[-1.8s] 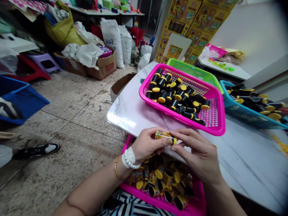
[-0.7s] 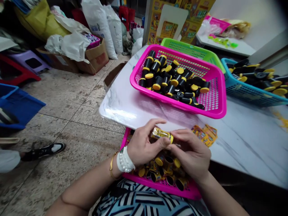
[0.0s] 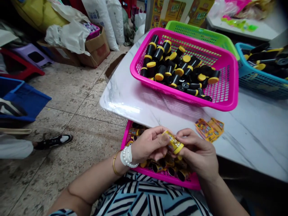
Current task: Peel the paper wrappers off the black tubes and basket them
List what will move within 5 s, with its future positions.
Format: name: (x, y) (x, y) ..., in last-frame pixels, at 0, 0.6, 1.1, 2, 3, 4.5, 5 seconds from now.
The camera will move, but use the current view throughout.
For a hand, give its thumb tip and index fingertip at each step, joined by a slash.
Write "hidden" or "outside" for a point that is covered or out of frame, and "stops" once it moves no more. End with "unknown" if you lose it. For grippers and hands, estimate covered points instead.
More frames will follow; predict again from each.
black tube in yellow wrapper: (173, 142) (167, 146) (168, 148) (167, 148) hidden hidden hidden
yellow printed wrapper: hidden hidden hidden hidden (195, 125) (165, 127) (194, 109)
left hand: (173, 136)/(171, 140) (168, 135)/(164, 145) (171, 141)/(169, 150) (171, 142)/(167, 151) (181, 139)/(175, 138) (164, 128)/(165, 131) (200, 107)/(190, 110)
right hand: (176, 151)/(178, 143) (173, 151)/(172, 145) (175, 155)/(175, 154) (174, 157)/(170, 153) (197, 133)/(197, 127) (172, 129)/(169, 135) (184, 70)/(176, 71)

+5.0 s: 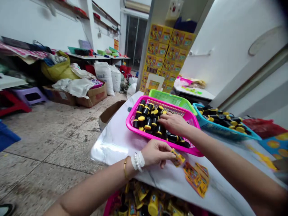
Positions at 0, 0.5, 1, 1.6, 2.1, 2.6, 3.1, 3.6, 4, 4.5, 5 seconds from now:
yellow printed wrapper: (178, 158) (176, 147) (180, 122) (180, 122) (183, 124) (183, 127) (181, 127) (179, 129) (179, 129) (182, 133) (181, 129)
black tube with yellow cap: hidden (196, 137) (192, 125) (190, 126) (192, 127) (188, 129) (183, 128) (182, 130) (180, 130) (184, 134) (183, 130)
left hand: (181, 156)/(176, 158) (177, 141)/(174, 145) (182, 120)/(177, 123) (182, 120)/(176, 122) (184, 119)/(179, 125) (186, 127)/(181, 123) (186, 133)/(180, 126) (186, 133)/(184, 129) (185, 130)/(183, 129) (189, 136)/(193, 134) (185, 132)/(183, 130)
right hand: (166, 122)/(161, 122) (200, 140)/(199, 129) (197, 125)/(191, 121) (193, 126)/(189, 123) (189, 132)/(193, 125) (189, 135)/(194, 125) (187, 135)/(190, 123) (184, 135)/(186, 128) (186, 136)/(187, 129) (188, 134)/(186, 132) (185, 135)/(188, 128)

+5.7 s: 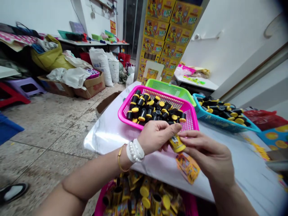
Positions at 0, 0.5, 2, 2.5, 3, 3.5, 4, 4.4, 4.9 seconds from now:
yellow printed wrapper: (176, 142) (157, 194) hidden hidden hidden hidden hidden hidden hidden
black tube with yellow cap: (177, 143) (158, 196) hidden hidden hidden hidden hidden hidden hidden
yellow printed wrapper: hidden hidden (160, 188) (160, 186) (144, 177) (140, 175) (141, 160) (145, 160) (143, 166)
black tube with yellow cap: hidden hidden hidden hidden hidden hidden (158, 163) (160, 162) (155, 169)
left hand: (183, 125)/(172, 141) (158, 179)/(155, 193) (158, 183)/(154, 192) (154, 192)/(156, 189) (143, 177)/(142, 182) (140, 168)/(138, 172) (140, 159)/(140, 160) (145, 159)/(144, 159) (142, 160)/(141, 165)
right hand: (184, 149)/(185, 141) (165, 198)/(163, 193) (164, 182)/(163, 189) (164, 182)/(164, 197) (150, 183)/(148, 194) (153, 123)/(153, 116) (163, 168)/(162, 155) (161, 167)/(161, 156) (157, 176)/(157, 164)

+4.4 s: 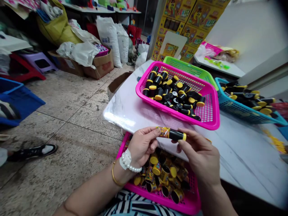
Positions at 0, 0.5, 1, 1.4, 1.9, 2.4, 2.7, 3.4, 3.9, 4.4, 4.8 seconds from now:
yellow printed wrapper: (163, 132) (160, 137) (162, 141) (158, 145) (168, 150) (169, 151) (166, 153) (171, 169) (171, 172) (173, 167) hidden
black tube with yellow cap: (177, 136) (171, 141) (174, 146) (170, 150) (171, 150) (171, 152) (167, 153) (172, 171) (171, 173) (173, 169) hidden
left hand: (165, 130)/(161, 132) (160, 132)/(157, 136) (157, 134)/(155, 135) (171, 156)/(166, 147) (173, 148)/(170, 146) (176, 155)/(176, 150) (170, 156)/(172, 152) (173, 158)/(167, 166) (179, 159)/(169, 170) (177, 156)/(168, 169) (168, 155)/(164, 154)
right hand: (178, 140)/(178, 131) (173, 146)/(174, 137) (175, 151)/(178, 143) (175, 158)/(179, 143) (176, 158)/(179, 147) (176, 161)/(180, 150) (169, 163)/(173, 152) (174, 173)/(174, 166) (177, 176)/(175, 172) (177, 175)/(176, 172) (197, 145)/(196, 141)

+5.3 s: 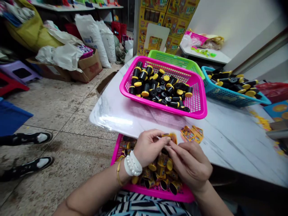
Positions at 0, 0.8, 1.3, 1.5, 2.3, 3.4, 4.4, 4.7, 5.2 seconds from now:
yellow printed wrapper: (170, 139) (169, 139) (156, 137) (152, 133) (192, 78) (184, 73) (187, 85) (190, 87) (189, 90)
black tube with yellow cap: hidden hidden hidden hidden hidden (201, 70) (195, 85) (195, 88) (192, 91)
left hand: (172, 139)/(171, 141) (169, 143)/(167, 141) (155, 141)/(156, 142) (151, 137)/(153, 137) (197, 73)/(186, 79) (182, 71)/(179, 73) (194, 88)/(189, 86) (197, 92)/(197, 86) (202, 89)/(193, 89)
right hand: (175, 148)/(175, 139) (173, 142)/(172, 151) (160, 139)/(161, 146) (158, 136)/(158, 143) (184, 90)/(183, 88) (201, 73)/(195, 67) (196, 91)/(199, 76) (197, 96)/(201, 84) (195, 98)/(203, 85)

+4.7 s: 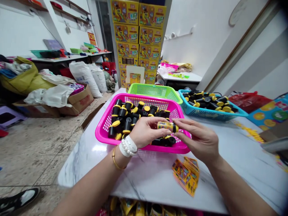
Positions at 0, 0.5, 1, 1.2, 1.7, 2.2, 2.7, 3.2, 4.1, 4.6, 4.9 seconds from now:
yellow printed wrapper: (165, 127) (165, 129) (166, 128) (169, 128) (174, 135) (169, 141) (185, 196) hidden hidden hidden hidden
black tube with yellow cap: (170, 127) (168, 131) (168, 128) (171, 128) (175, 136) (170, 142) (184, 199) hidden hidden hidden hidden
yellow printed wrapper: hidden hidden hidden hidden hidden hidden hidden (183, 175) (167, 194) (151, 199) (149, 195)
left hand: (172, 133)/(172, 125) (175, 130)/(170, 127) (175, 129)/(170, 126) (176, 128)/(169, 125) (177, 126)/(170, 134) (177, 124)/(168, 141) (199, 181)/(182, 192) (146, 187)/(144, 196) (149, 198)/(150, 203) (148, 206)/(147, 207) (143, 209)/(144, 203)
right hand: (176, 134)/(174, 124) (174, 136)/(174, 127) (173, 134)/(172, 125) (174, 134)/(175, 126) (179, 138)/(178, 132) (175, 143)/(174, 140) (189, 209)/(182, 213) (182, 188)/(176, 180) (168, 189)/(169, 204) (157, 203)/outside (154, 200)/(153, 211)

